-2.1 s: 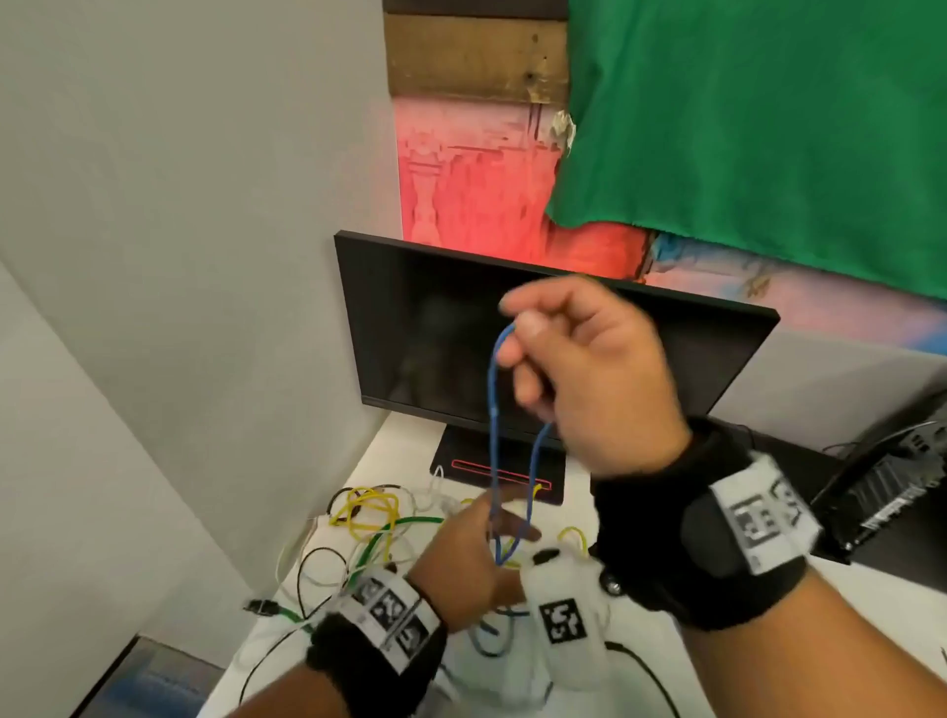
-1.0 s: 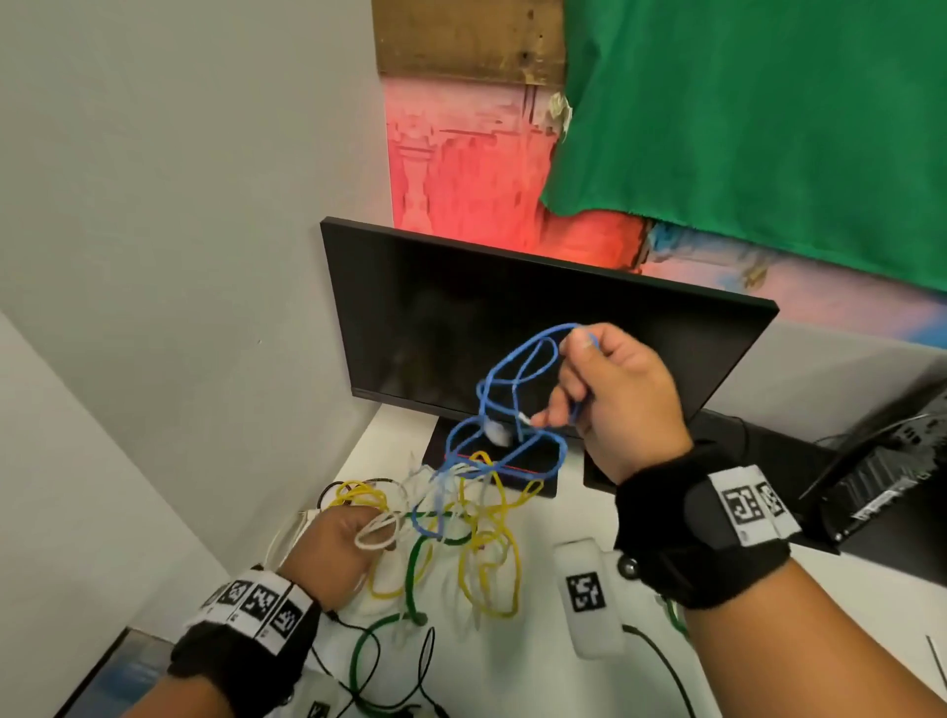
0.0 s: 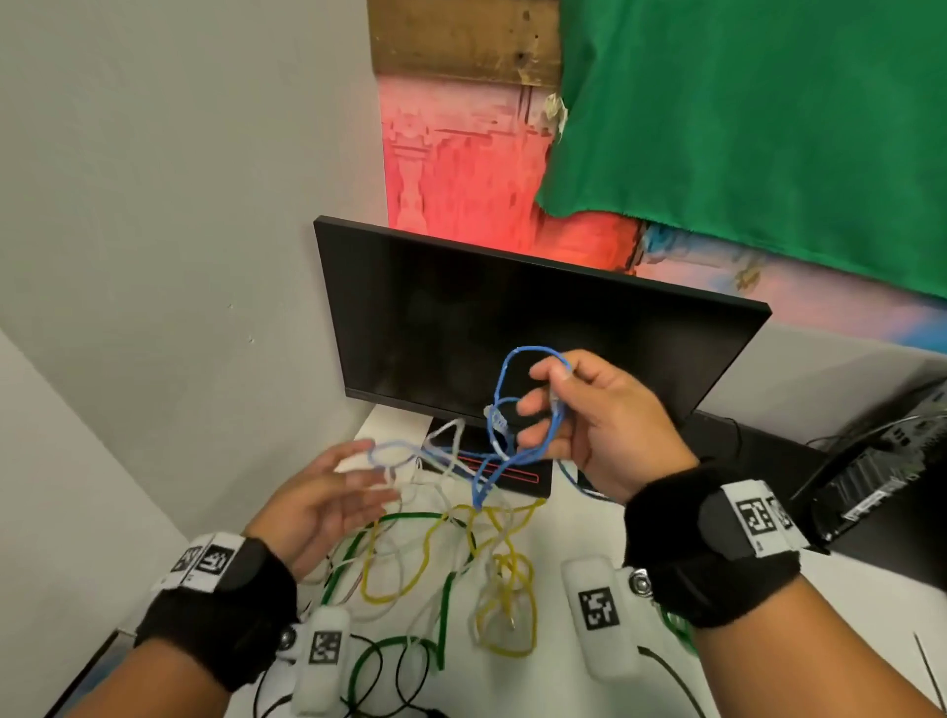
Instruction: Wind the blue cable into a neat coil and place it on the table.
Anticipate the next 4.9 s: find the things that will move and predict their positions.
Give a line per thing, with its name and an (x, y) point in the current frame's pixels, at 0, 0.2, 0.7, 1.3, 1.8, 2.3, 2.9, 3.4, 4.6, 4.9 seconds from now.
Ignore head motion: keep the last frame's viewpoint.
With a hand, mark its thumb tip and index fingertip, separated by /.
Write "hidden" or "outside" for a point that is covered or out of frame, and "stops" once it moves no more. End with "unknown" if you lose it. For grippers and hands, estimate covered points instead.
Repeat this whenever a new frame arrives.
blue cable: (511, 429) (482, 438) (509, 448) (524, 464) (468, 469) (462, 511) (447, 497) (453, 458) (459, 470) (444, 516)
white cable: (432, 474) (432, 474) (432, 474) (432, 474) (383, 425) (405, 441) (438, 444) (429, 543) stops
left hand: (373, 480)/(376, 452) (464, 492)/(447, 419) (426, 497)/(411, 488) (447, 505)/(451, 527) (439, 473)/(437, 463) (439, 478)/(444, 515) (435, 499)/(430, 516) (346, 450)/(343, 468) (325, 403)/(324, 430) (433, 441)/(410, 462)
right hand: (550, 366)/(533, 377) (508, 390)/(489, 384) (569, 376)/(546, 386) (590, 354)/(580, 371) (567, 444)/(565, 456) (502, 454)/(484, 483) (503, 442)/(499, 458) (586, 413)/(590, 441) (590, 444)/(604, 472) (463, 475)/(477, 394)

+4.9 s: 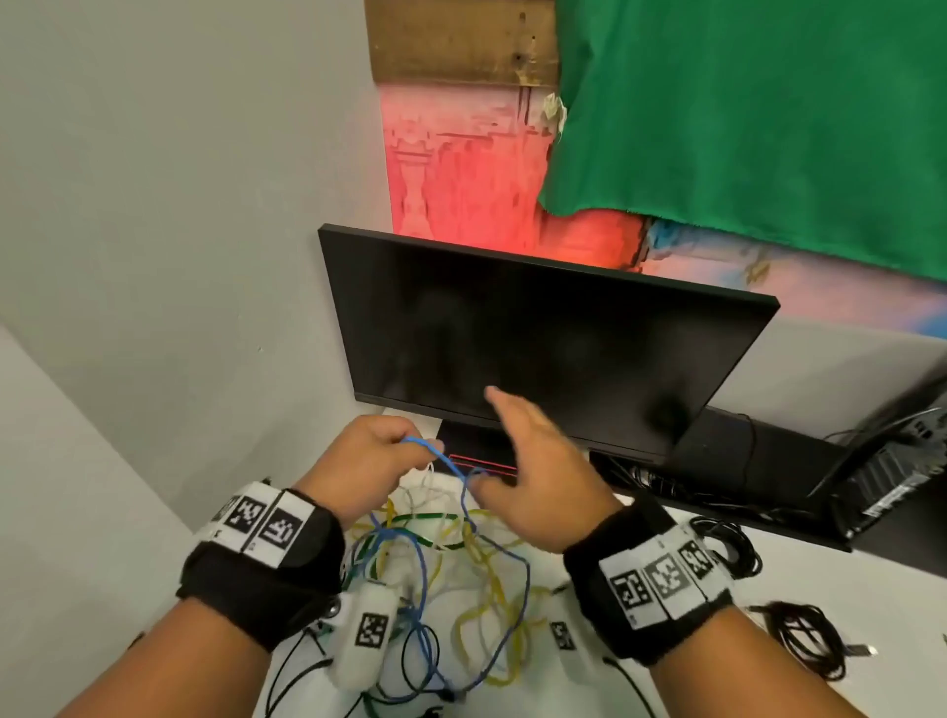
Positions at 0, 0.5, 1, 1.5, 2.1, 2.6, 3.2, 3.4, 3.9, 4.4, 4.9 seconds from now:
blue cable: (451, 518) (424, 458) (484, 409) (557, 348) (431, 454) (452, 440) (444, 515) (456, 524) (512, 437) (436, 493) (445, 528)
left hand: (439, 443)/(417, 465) (421, 421)/(420, 415) (447, 451)/(439, 407) (359, 534)/(348, 544) (356, 394)/(372, 438) (398, 468)/(408, 461) (423, 474)/(411, 502) (437, 466)/(433, 489) (388, 456)/(378, 491) (426, 474)/(451, 480) (447, 471)/(452, 502)
right hand: (468, 477)/(482, 395) (405, 528)/(427, 523) (455, 391)/(443, 427) (784, 127)/(751, 177) (519, 505)/(530, 452) (499, 458)/(509, 477) (491, 489)/(505, 429) (469, 474)/(459, 492) (548, 446)/(548, 440) (445, 545)/(470, 567) (456, 472)/(465, 490)

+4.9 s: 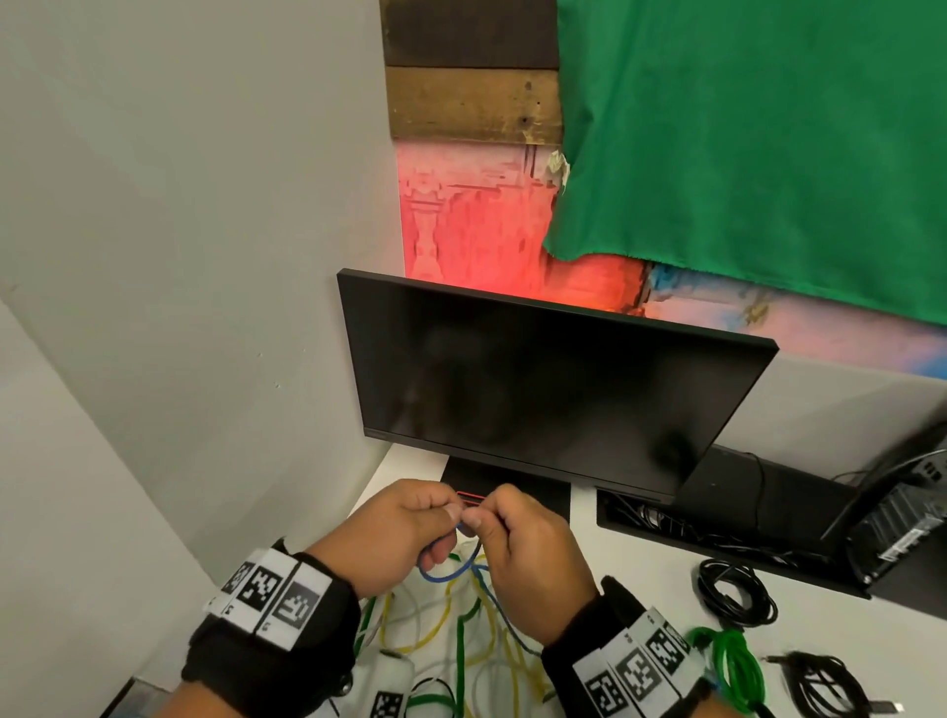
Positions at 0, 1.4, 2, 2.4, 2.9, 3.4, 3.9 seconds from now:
blue cable: (456, 567) (499, 542) (486, 570) (476, 545) (443, 482) (418, 501) (461, 544)
left hand: (457, 509)/(462, 540) (482, 533)/(485, 527) (476, 542)/(479, 549) (462, 498)/(471, 521) (409, 447)/(420, 460) (419, 457)/(407, 472) (444, 489)/(463, 542)
right hand: (468, 511)/(475, 529) (514, 499)/(513, 548) (503, 519)/(501, 569) (492, 527)/(497, 557) (470, 587)/(464, 586) (447, 583)/(458, 592) (468, 518)/(484, 546)

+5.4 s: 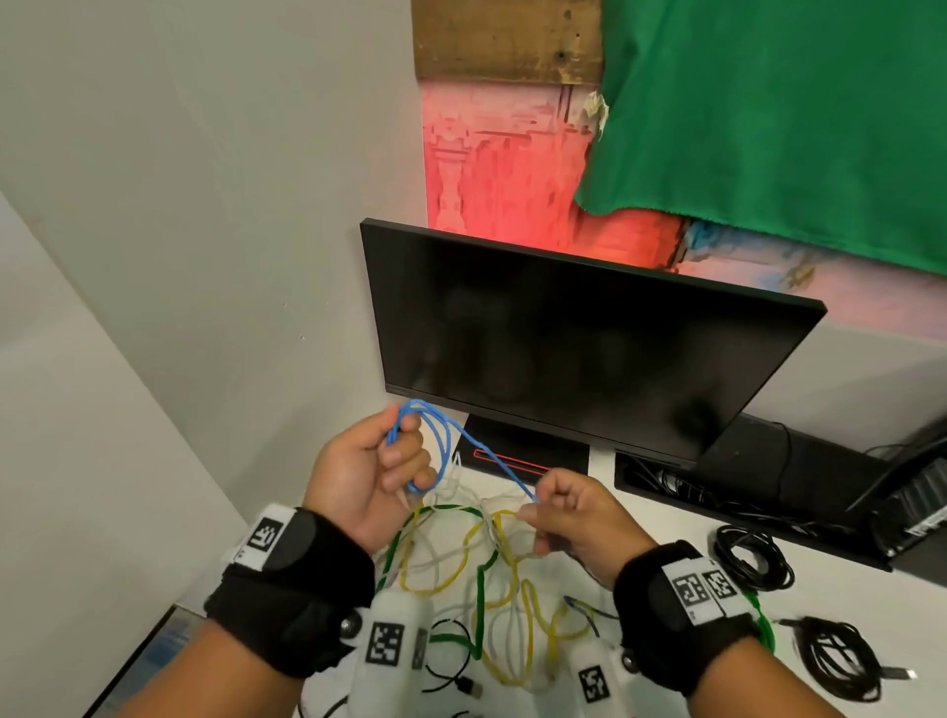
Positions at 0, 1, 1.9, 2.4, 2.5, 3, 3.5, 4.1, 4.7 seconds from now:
blue cable: (429, 441) (465, 548) (428, 468) (476, 522) (479, 525) (469, 532) (439, 501) (464, 483) (448, 540)
left hand: (401, 405)/(413, 426) (466, 484)/(467, 537) (411, 431)/(433, 458) (474, 459)/(494, 512) (481, 462)/(492, 513) (464, 452)/(468, 524) (417, 435)/(421, 490) (455, 446)/(478, 487) (457, 486)/(428, 544)
right hand: (516, 510)/(539, 510) (486, 514)/(481, 536) (540, 518)/(541, 539) (506, 467)/(502, 495) (507, 468)/(503, 482) (482, 510)/(474, 518) (488, 544)/(496, 541) (440, 591)/(463, 606) (505, 544)/(521, 528)

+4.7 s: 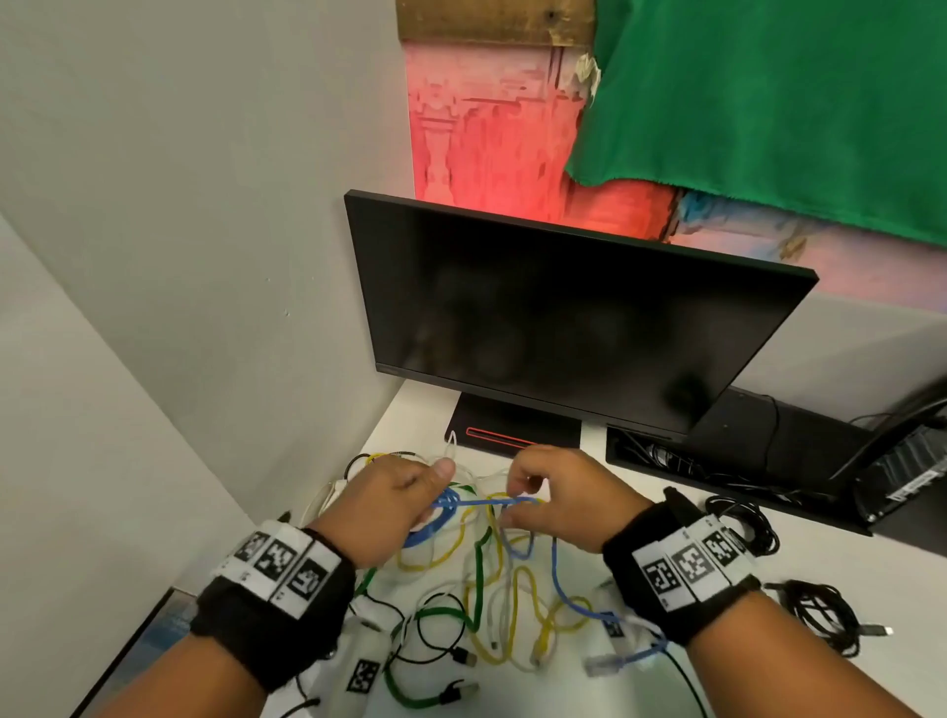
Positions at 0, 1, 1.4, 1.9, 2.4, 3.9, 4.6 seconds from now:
blue cable: (441, 514) (431, 491) (394, 457) (404, 439) (452, 504) (439, 501) (448, 497)
left hand: (449, 460)/(421, 518) (444, 481)/(426, 502) (382, 464)/(361, 491) (382, 397)/(409, 419) (454, 464)/(465, 522) (423, 433)/(424, 485) (432, 425)/(433, 476)
right hand: (498, 517)/(514, 501) (476, 501)/(481, 455) (544, 424)/(544, 437) (472, 516)/(483, 529) (452, 489)/(458, 497) (499, 463)/(496, 483) (473, 478)/(467, 478)

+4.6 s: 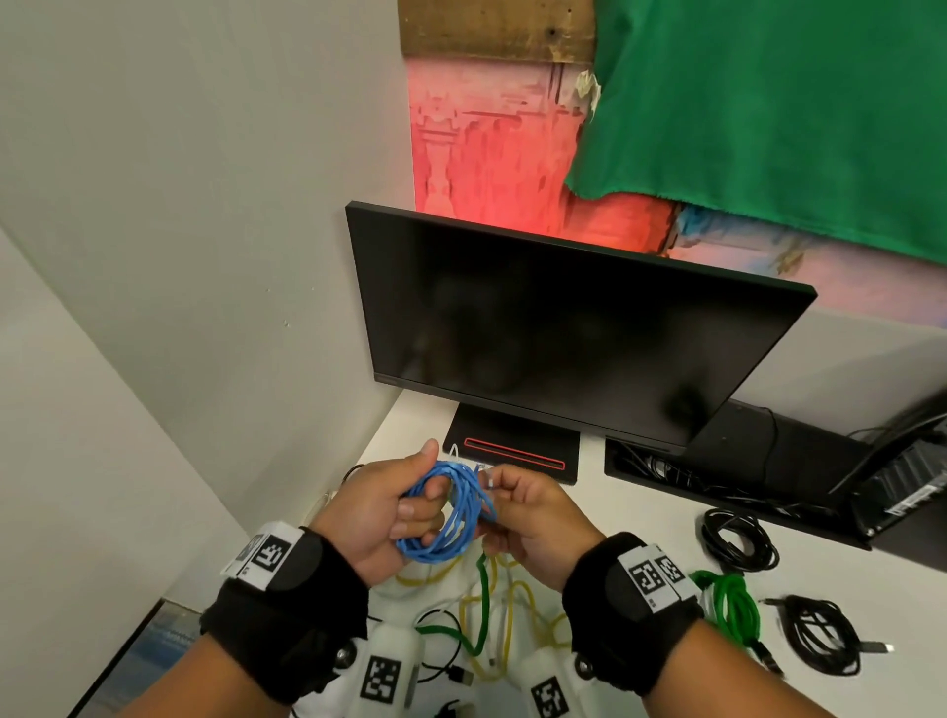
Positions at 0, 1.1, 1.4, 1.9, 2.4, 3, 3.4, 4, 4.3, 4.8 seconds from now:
blue cable: (447, 512) (433, 508) (466, 543) (476, 541) (474, 524) (470, 507) (481, 504) (465, 517) (480, 508) (482, 520)
left hand: (432, 439)/(432, 491) (440, 493)/(457, 511) (464, 520)/(476, 539) (471, 517)/(488, 534) (472, 500)/(473, 517) (457, 468)/(458, 504) (472, 470)/(467, 484) (452, 466)/(457, 473) (475, 474)/(479, 497) (484, 488)/(487, 504)
right hand: (472, 492)/(466, 492) (431, 527)/(443, 544) (468, 476)/(466, 477) (464, 476)/(465, 485) (480, 465)/(475, 475) (467, 553)/(455, 486) (489, 531)/(470, 508) (472, 499)/(459, 464) (514, 447)/(502, 465) (498, 476)/(493, 502)

